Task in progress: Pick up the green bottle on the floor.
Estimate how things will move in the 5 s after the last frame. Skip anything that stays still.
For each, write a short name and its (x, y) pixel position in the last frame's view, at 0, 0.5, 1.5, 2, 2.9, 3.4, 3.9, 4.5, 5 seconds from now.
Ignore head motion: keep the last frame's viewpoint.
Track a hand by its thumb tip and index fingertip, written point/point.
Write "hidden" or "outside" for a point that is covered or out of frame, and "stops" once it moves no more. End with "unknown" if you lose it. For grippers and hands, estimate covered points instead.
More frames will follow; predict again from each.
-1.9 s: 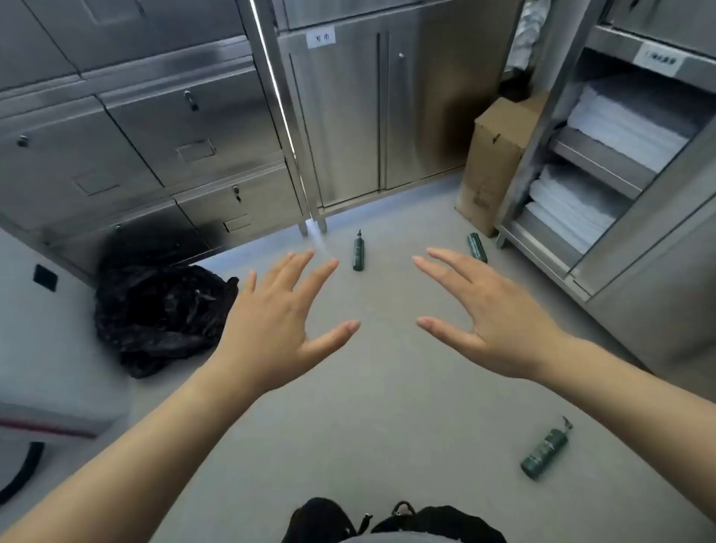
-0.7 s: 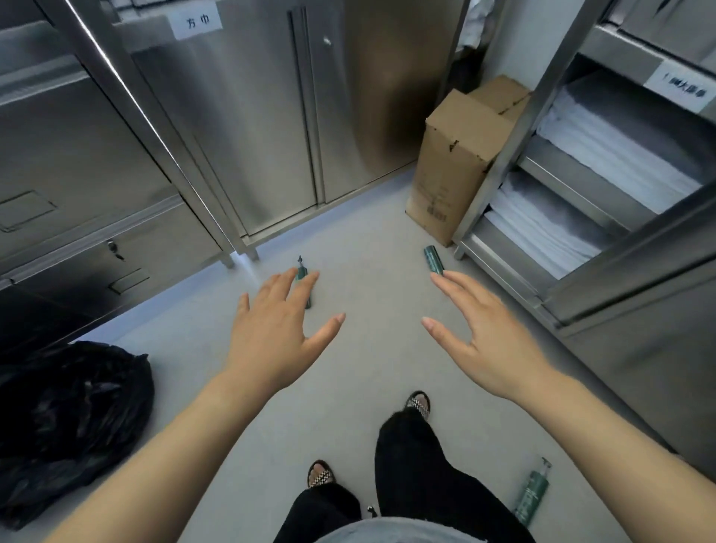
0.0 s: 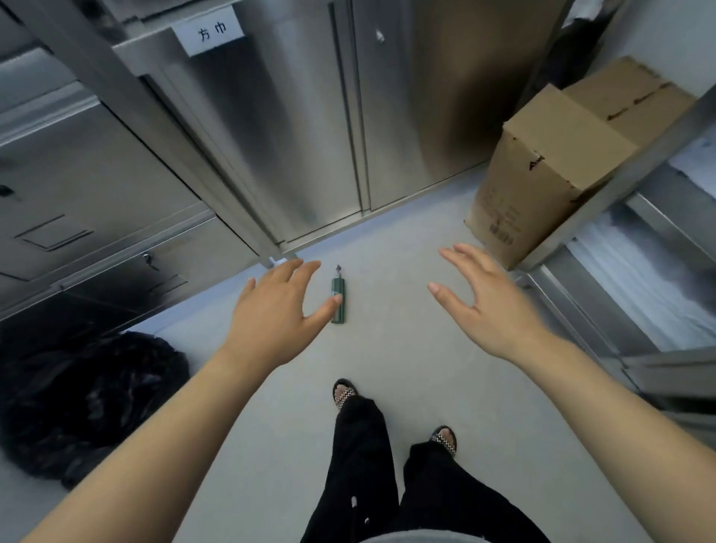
green pump bottle: (338, 299) (338, 299) (338, 299) (339, 298) (380, 278) (432, 294) (419, 296) (399, 301) (390, 297)
green pump bottle: (490, 287) (490, 287) (490, 287) (490, 287) (490, 287) (492, 291) (465, 298) (450, 300) (440, 303)
left hand: (337, 295)/(317, 263) (338, 251)/(328, 233) (348, 304)/(340, 293) (349, 301)/(340, 284) (387, 282)/(386, 258) (438, 298)/(441, 274) (427, 299)/(426, 275) (407, 304)/(403, 281) (397, 299)/(394, 276)
right hand: (433, 283)/(439, 251) (391, 256)/(399, 241) (386, 310)/(391, 298) (388, 318)/(395, 300) (421, 286)/(425, 270) (483, 303)/(493, 290) (466, 315)/(471, 295) (443, 306)/(446, 288) (433, 305)/(433, 284)

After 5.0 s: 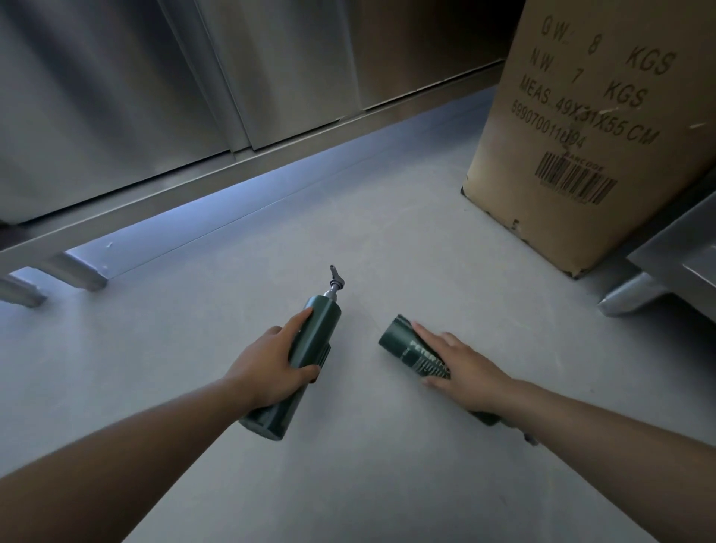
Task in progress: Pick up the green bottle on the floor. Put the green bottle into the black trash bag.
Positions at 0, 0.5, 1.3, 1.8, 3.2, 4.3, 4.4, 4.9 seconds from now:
green pump bottle: (434, 366) (487, 422) hidden hidden hidden hidden hidden hidden

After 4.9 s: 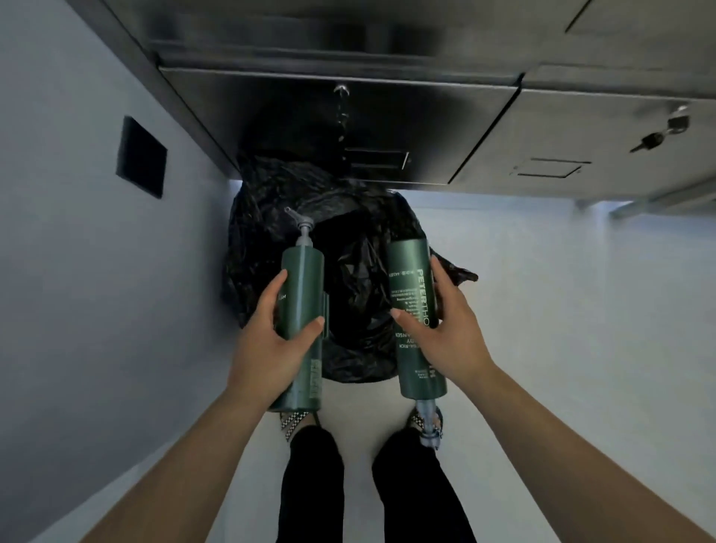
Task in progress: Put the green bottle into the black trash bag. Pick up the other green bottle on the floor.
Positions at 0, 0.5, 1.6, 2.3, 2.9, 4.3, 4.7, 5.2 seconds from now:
green pump bottle: (300, 324) (286, 321) (338, 267) stops
green pump bottle: (416, 320) (365, 274) (366, 292) (366, 292) hidden hidden hidden hidden
left hand: (322, 317)/(287, 266) (296, 315)/(269, 281) (343, 297)/(336, 265) unknown
right hand: (394, 312)/(433, 251) (342, 270)/(371, 237) (391, 313)/(408, 291) unknown

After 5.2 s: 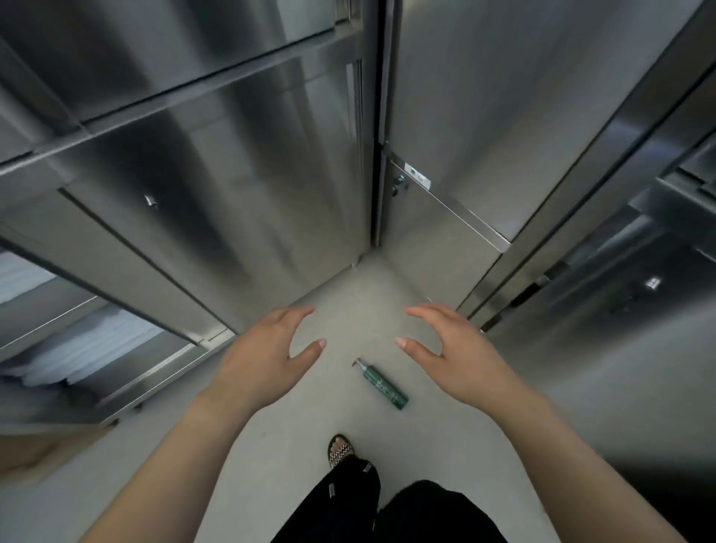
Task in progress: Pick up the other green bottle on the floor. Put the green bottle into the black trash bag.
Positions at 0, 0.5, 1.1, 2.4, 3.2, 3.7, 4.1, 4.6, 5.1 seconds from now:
green pump bottle: (384, 385) (384, 385) (384, 385) (366, 389) (217, 515) outside outside hidden hidden
left hand: (323, 337)/(315, 304) (349, 288)/(330, 272) (351, 365)/(339, 356) (326, 412)/(310, 402) outside outside unknown
right hand: (400, 337)/(403, 306) (394, 279)/(388, 262) (373, 358)/(370, 344) (353, 391)/(342, 363) (173, 542)/(108, 457) outside unknown

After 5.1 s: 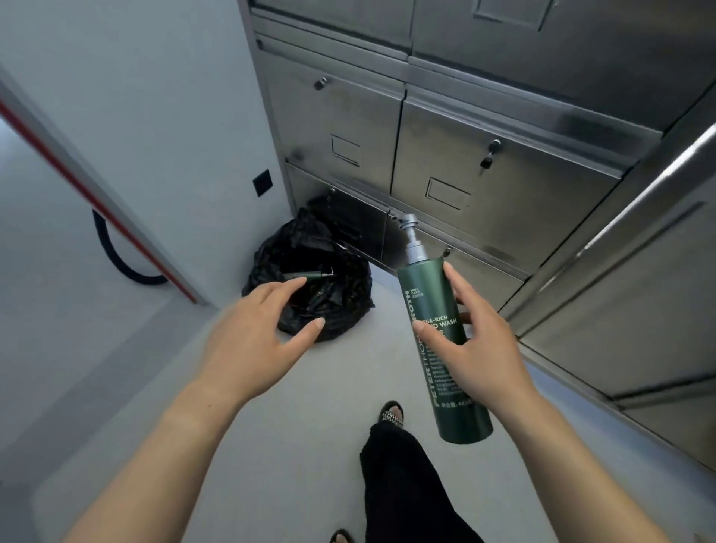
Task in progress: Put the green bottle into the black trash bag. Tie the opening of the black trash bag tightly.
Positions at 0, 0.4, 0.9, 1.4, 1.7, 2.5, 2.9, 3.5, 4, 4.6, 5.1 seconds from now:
green pump bottle: (443, 347) (386, 197) (318, 148) (318, 165) (311, 173) (326, 282) (322, 297) (311, 288) stops
left hand: (321, 318)/(306, 276) (308, 173)/(293, 156) (252, 114)/(254, 100) (253, 122)/(259, 109) (258, 131)/(270, 121) (299, 266)/(308, 256) (298, 277)/(305, 268) (293, 281)/(300, 271) (291, 281)/(297, 271) (311, 295)/(320, 285) (312, 295)/(322, 284)
right hand: (414, 324)/(449, 259) (362, 181)/(381, 133) (302, 134)/(325, 100) (306, 150)/(332, 123) (302, 156)/(330, 136) (322, 271)/(339, 262) (319, 285)/(336, 279) (306, 277)/(322, 271) (311, 277)/(326, 272) (354, 302)/(375, 307) (346, 301)/(358, 293)

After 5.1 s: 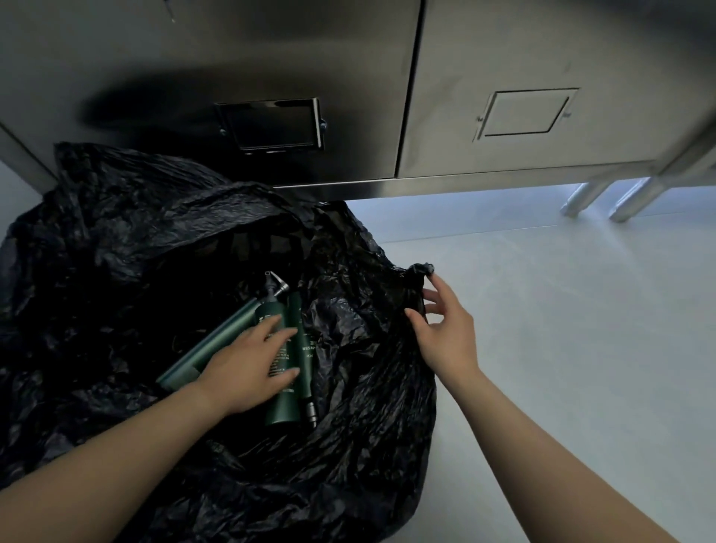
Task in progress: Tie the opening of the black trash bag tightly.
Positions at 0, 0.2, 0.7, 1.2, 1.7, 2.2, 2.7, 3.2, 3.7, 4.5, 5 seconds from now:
black trash bag: (218, 353) (209, 354) (198, 354) (188, 298) (184, 311) (182, 312) (184, 320) (209, 322) (219, 324) (216, 325) (210, 324)
left hand: (301, 368)/(298, 322) (320, 307)/(311, 262) (314, 276)/(324, 267) (237, 167)/(249, 157) (293, 232)/(299, 225) (263, 210)/(268, 203) (239, 216)/(242, 211) (133, 203)/(112, 179) (222, 230)/(222, 219) (234, 244)/(236, 240) (103, 142)/(14, 94)
right hand: (408, 310)/(426, 269) (385, 303)/(394, 260) (334, 320)/(340, 273) (258, 220)/(253, 206) (332, 228)/(325, 224) (287, 249)/(286, 221) (272, 226)/(262, 210) (247, 237)/(235, 221) (310, 209)/(306, 190) (274, 245)/(271, 234) (266, 251)/(265, 252)

